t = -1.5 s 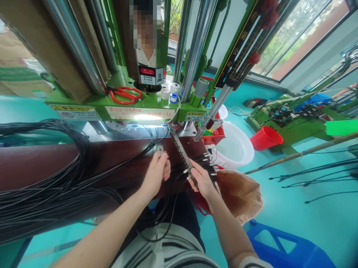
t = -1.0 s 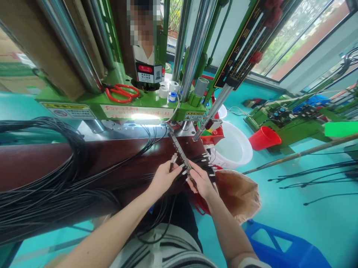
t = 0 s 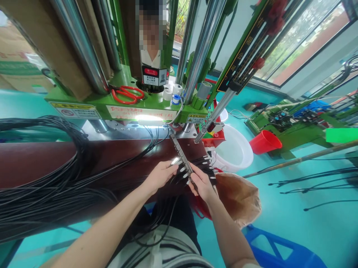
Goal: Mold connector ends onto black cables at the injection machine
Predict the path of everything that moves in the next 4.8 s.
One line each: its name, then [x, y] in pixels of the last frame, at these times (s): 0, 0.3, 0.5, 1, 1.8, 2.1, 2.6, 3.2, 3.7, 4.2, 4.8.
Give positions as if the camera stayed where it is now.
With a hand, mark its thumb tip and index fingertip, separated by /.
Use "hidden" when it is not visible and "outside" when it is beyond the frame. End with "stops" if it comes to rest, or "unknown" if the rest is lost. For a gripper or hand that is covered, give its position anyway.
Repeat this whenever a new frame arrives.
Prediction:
metal connector holder bar: [181, 154] [181, 155] [180, 156] [180, 157] [175, 159] [175, 159] [173, 161] [165, 156] [168, 152] stops
left hand: [179, 164]/[174, 172] [179, 164]/[172, 172] [179, 164]/[172, 172] [166, 158]/[164, 165] [162, 157]/[160, 167] [166, 160]/[162, 168] [165, 159]/[162, 168] [145, 164]/[146, 165] [139, 142]/[138, 145] [142, 141]/[141, 144] [141, 142]/[141, 145]
right hand: [192, 173]/[188, 162] [191, 173]/[187, 162] [190, 174]/[186, 163] [190, 174]/[186, 163] [188, 175]/[183, 165] [188, 176]/[183, 166] [186, 178]/[180, 167] [183, 159]/[179, 158] [179, 144]/[176, 144] stops

